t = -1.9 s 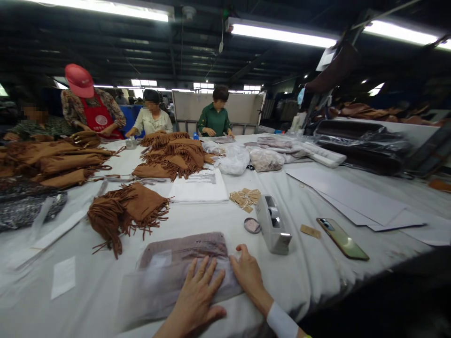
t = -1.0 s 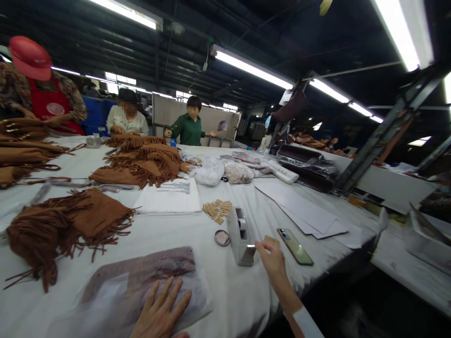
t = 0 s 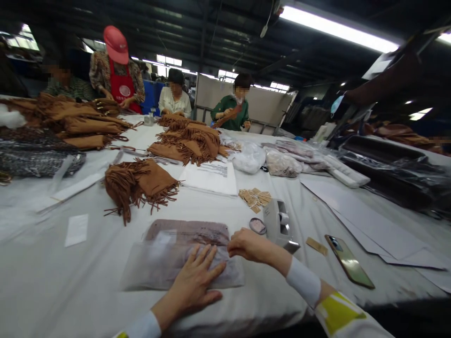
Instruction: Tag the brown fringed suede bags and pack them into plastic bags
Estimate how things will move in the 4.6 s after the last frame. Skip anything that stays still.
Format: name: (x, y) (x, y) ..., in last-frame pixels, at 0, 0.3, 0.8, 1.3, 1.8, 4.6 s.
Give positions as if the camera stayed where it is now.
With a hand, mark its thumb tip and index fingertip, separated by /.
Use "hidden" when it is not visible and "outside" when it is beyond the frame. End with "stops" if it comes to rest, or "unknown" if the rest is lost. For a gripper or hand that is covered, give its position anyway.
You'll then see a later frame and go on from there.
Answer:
piece of clear tape: (227, 249) (215, 241) (213, 231) hidden hidden hidden
left hand: (216, 293)/(225, 263) (214, 293)/(225, 261) (218, 293)/(224, 260) (150, 272)/(147, 247) (136, 247)/(136, 260) (151, 269)/(143, 247)
right hand: (231, 251)/(231, 256) (219, 244)/(222, 246) (214, 227)/(217, 231) (207, 245)/(207, 247) (206, 246)/(207, 247) (257, 248)/(259, 252)

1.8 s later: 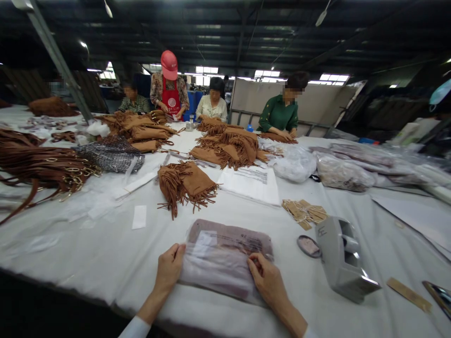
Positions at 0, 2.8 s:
suede bag packed in plastic: (225, 260) (232, 266)
left hand: (183, 245)/(183, 257) (196, 269)/(189, 246)
right hand: (250, 260)/(249, 261) (316, 279)/(318, 284)

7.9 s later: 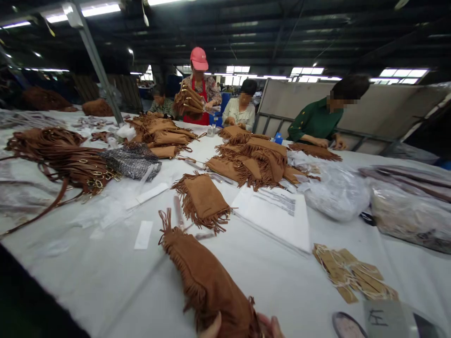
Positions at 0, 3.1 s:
brown fringed suede bag: (210, 286) (228, 296)
left hand: (225, 306)/(238, 297) (207, 252)/(204, 254)

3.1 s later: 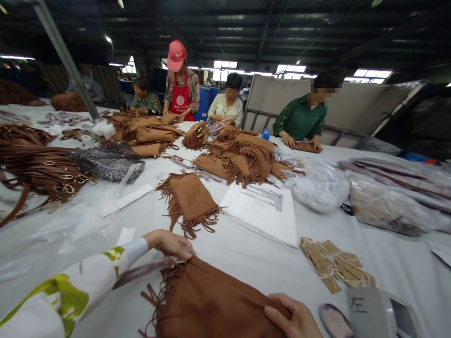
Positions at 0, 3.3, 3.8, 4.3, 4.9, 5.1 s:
brown fringed suede bag: (215, 305) hidden hidden (246, 302) (266, 324) (266, 324)
bunch of kraft paper tags: (335, 265) (336, 268) (325, 260) (325, 264) (319, 268) (319, 268)
kraft paper tag with string: hidden hidden hidden hidden (320, 269) (281, 272)
right hand: (264, 304)/(261, 305) (327, 286)/(322, 288) (349, 263)/(346, 266) (342, 249)/(338, 245) (320, 252)/(311, 247) (311, 258)/(302, 253)

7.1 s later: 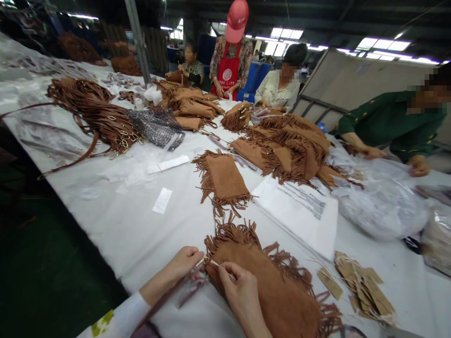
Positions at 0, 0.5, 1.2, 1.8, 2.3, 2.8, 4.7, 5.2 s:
brown fringed suede bag: (266, 289) (267, 287) (267, 283) (267, 282) (267, 282) (264, 283) (267, 295) (271, 311)
kraft paper tag with string: hidden hidden hidden hidden (231, 289) hidden (184, 248) (200, 259)
left hand: (207, 251)/(203, 262) (209, 258)/(207, 254) (205, 237)/(203, 243) (216, 233)/(215, 233) (212, 243)/(211, 249) (209, 238)/(211, 235) (210, 265)/(209, 292) (229, 275)/(225, 266)
right hand: (220, 265)/(216, 273) (215, 265)/(211, 273) (216, 262)/(210, 257) (215, 245)/(213, 253) (217, 244)/(217, 252) (224, 259)/(223, 252) (232, 292)/(225, 281) outside

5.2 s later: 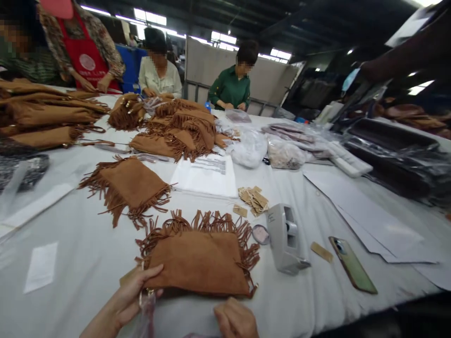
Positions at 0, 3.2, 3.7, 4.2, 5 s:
brown fringed suede bag: (197, 261) hidden (212, 267) (206, 252) (205, 257)
kraft paper tag with string: (130, 278) hidden (123, 286) (179, 260) (193, 263)

